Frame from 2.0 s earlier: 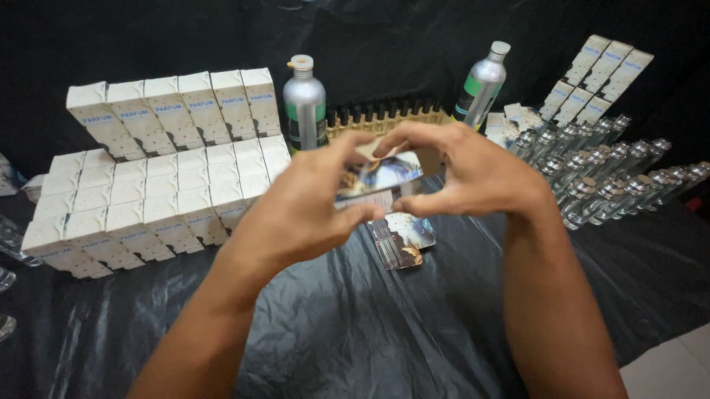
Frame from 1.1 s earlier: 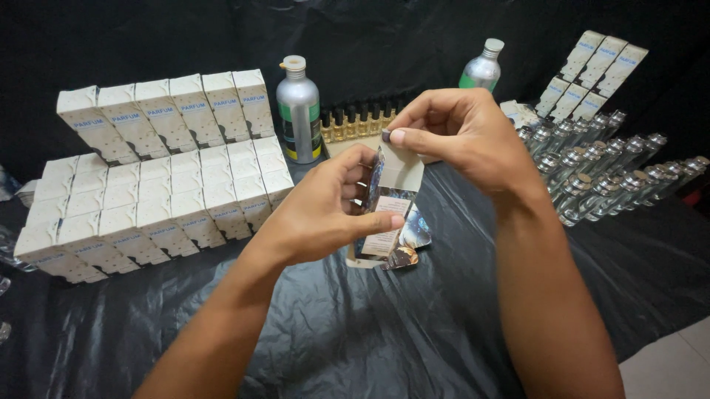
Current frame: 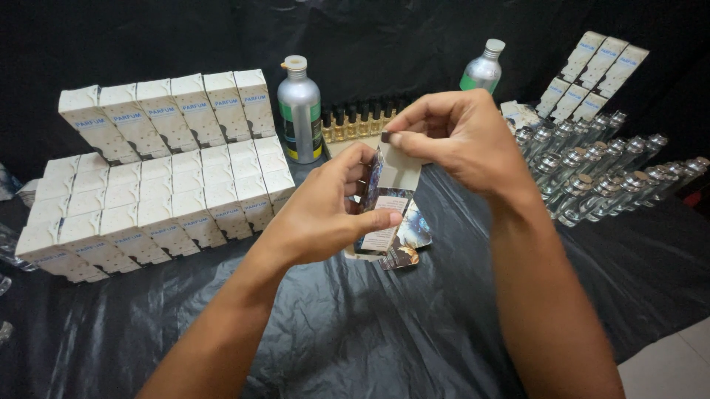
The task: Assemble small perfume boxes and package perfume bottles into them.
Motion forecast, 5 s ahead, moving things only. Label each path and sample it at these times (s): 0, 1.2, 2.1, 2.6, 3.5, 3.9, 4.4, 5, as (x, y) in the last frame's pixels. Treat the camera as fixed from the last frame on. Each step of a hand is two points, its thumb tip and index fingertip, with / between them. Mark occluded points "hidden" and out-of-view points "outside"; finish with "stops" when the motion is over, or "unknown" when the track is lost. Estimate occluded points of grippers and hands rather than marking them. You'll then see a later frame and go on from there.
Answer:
printed perfume box (first): (385, 202) (384, 200) (385, 200) (378, 177) (377, 183) (373, 185) (373, 185) (353, 150)
left hand: (404, 219)/(390, 178) (402, 220)/(391, 177) (403, 219)/(392, 175) (396, 193)/(350, 130) (397, 184)/(382, 150) (391, 184)/(365, 146) (392, 190)/(352, 136) (356, 142)/(310, 119)
right hand: (389, 139)/(388, 135) (413, 145)/(388, 131) (394, 156)/(385, 132) (418, 118)/(416, 120) (410, 93)/(408, 68) (384, 136)/(384, 124) (388, 142)/(388, 136) (372, 192)/(368, 125)

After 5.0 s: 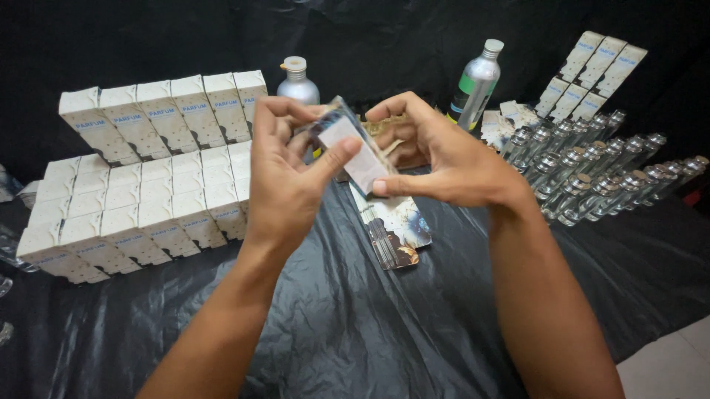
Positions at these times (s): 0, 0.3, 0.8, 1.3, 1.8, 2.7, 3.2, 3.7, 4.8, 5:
printed perfume box (first): (353, 150) (358, 149) (384, 169) (374, 175) (363, 172) (339, 174) (340, 176) (346, 184) (330, 237) (330, 239)
small amber perfume bottle with black cap: hidden hidden hidden hidden hidden (338, 124) (337, 125) (353, 81) hidden hidden
left hand: (356, 142)/(310, 119) (349, 145)/(314, 107) (390, 194)/(383, 157) (387, 198)/(376, 113) (377, 200)/(347, 141) (347, 191)/(328, 156) (347, 188)/(330, 154) (355, 197)/(335, 162) (343, 245)/(320, 201) (342, 246)/(319, 203)
right hand: (372, 192)/(367, 124) (397, 153)/(410, 86) (374, 169)/(398, 68) (394, 146)/(393, 89) (388, 139)/(385, 92) (341, 117)/(331, 105) (340, 118)/(334, 106) (364, 66)/(366, 52) (335, 228)/(335, 227) (338, 229)/(333, 233)

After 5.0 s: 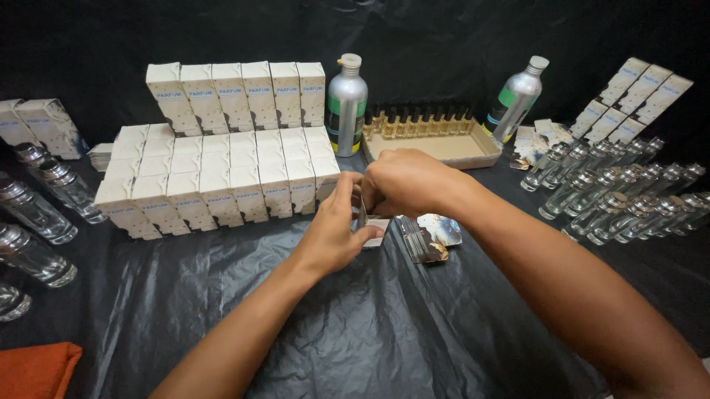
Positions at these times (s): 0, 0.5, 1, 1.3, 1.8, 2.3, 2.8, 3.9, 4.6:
printed perfume box (first): (372, 223) (372, 222) (377, 217) (378, 217) (378, 215) (378, 216) (377, 217) (380, 221) (179, 116)
left hand: (382, 231)/(366, 188) (380, 231)/(366, 191) (381, 226)/(362, 183) (383, 228)/(367, 187) (381, 227)/(371, 189) (381, 226)/(379, 200) (380, 220)/(372, 201) (401, 247)/(381, 193) (197, 115)/(167, 72)
right hand: (380, 215)/(374, 218) (375, 210)/(376, 209) (393, 221)/(391, 193) (392, 216)/(387, 203) (388, 222)/(386, 182) (391, 220)/(389, 203) (391, 201)/(386, 196) (375, 225)/(387, 198) (285, 109)/(295, 102)

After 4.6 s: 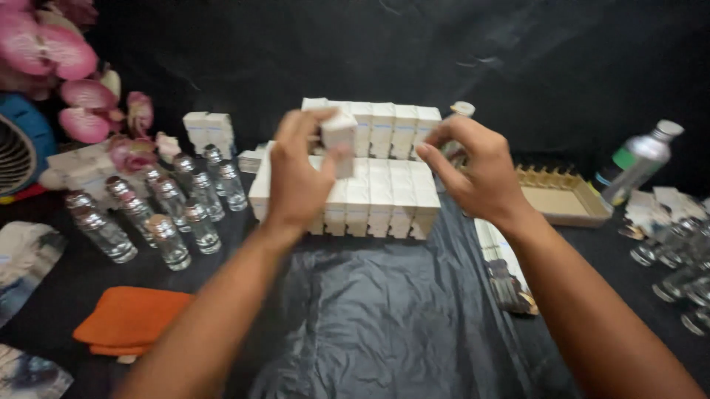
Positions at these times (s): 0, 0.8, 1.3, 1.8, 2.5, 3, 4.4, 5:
printed perfume box (first): (338, 144) (288, 120) (291, 124) stops
printed perfume box (second): (505, 262) (505, 262) (505, 262) (505, 262) (505, 262) (505, 262) (578, 232) (620, 180)
left hand: (348, 145)/(338, 111) (288, 122)/(288, 95) (291, 127)/(293, 101) (293, 125)/(294, 93) (379, 104)/(370, 111) (528, 233)/(523, 226) (544, 240)/(523, 226) (561, 214)/(549, 169)
right hand: (417, 148)/(426, 143) (324, 122)/(309, 97) (326, 127)/(311, 102) (325, 122)/(310, 92) (401, 130)/(383, 99) (532, 230)/(535, 225) (555, 235)/(558, 243) (524, 246)/(551, 164)

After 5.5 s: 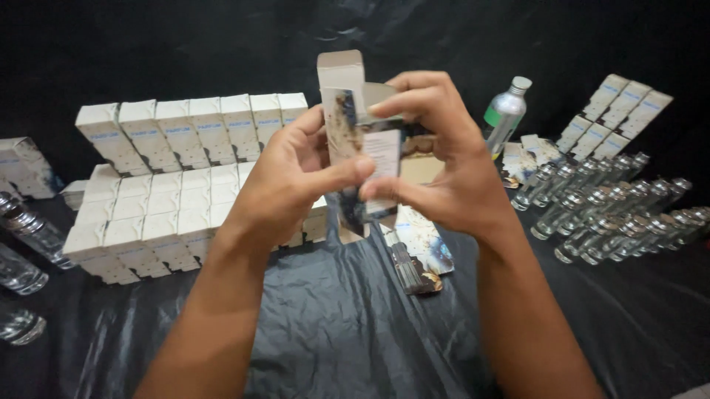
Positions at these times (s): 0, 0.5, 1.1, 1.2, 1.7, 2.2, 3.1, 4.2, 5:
printed perfume box (second): (361, 150) (372, 147) (348, 158) (345, 158) (351, 171) (350, 128) (353, 143) (351, 170) (367, 182)
left hand: (371, 167)/(373, 114) (369, 159)/(362, 148) (332, 168)/(324, 159) (328, 165)/(323, 153) (348, 159)/(358, 142) (347, 144)/(338, 149) (348, 131)/(327, 136) (334, 166)/(319, 166) (383, 219)/(372, 173)
right hand: (358, 190)/(378, 114) (370, 162)/(378, 122) (349, 179)/(362, 169) (347, 179)/(358, 168) (375, 166)/(342, 141) (361, 146)/(385, 168) (379, 139)/(387, 146) (369, 221)/(368, 149) (429, 105)/(412, 102)

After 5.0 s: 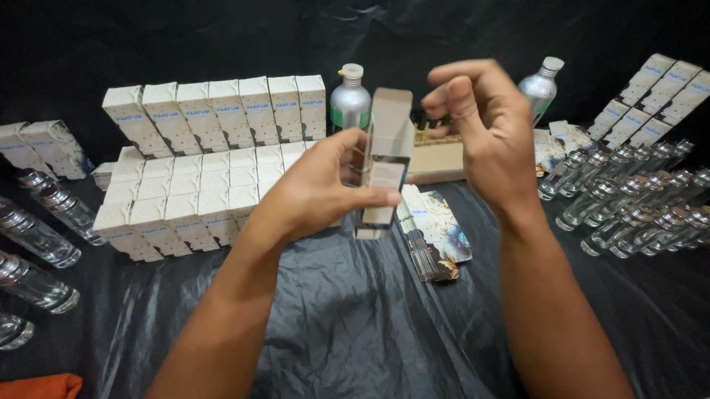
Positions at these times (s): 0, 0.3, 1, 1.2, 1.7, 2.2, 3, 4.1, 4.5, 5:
printed perfume box (second): (385, 166) (402, 185) (403, 192) (404, 192) (402, 192) (402, 191) (402, 192) (401, 192) (397, 174) (386, 161)
left hand: (401, 202)/(391, 155) (420, 227)/(406, 177) (420, 226)/(406, 181) (417, 231)/(401, 186) (415, 227)/(402, 182) (415, 230)/(399, 185) (413, 229)/(399, 190) (412, 228)/(391, 193) (409, 210)/(398, 166) (395, 140)/(334, 70)
right hand: (453, 81)/(434, 79) (427, 95)/(418, 134) (417, 141)/(406, 131) (407, 140)/(405, 134) (423, 148)/(404, 133) (410, 140)/(402, 131) (437, 148)/(405, 132) (425, 159)/(405, 128) (439, 112)/(417, 109) (400, 186)/(393, 150)

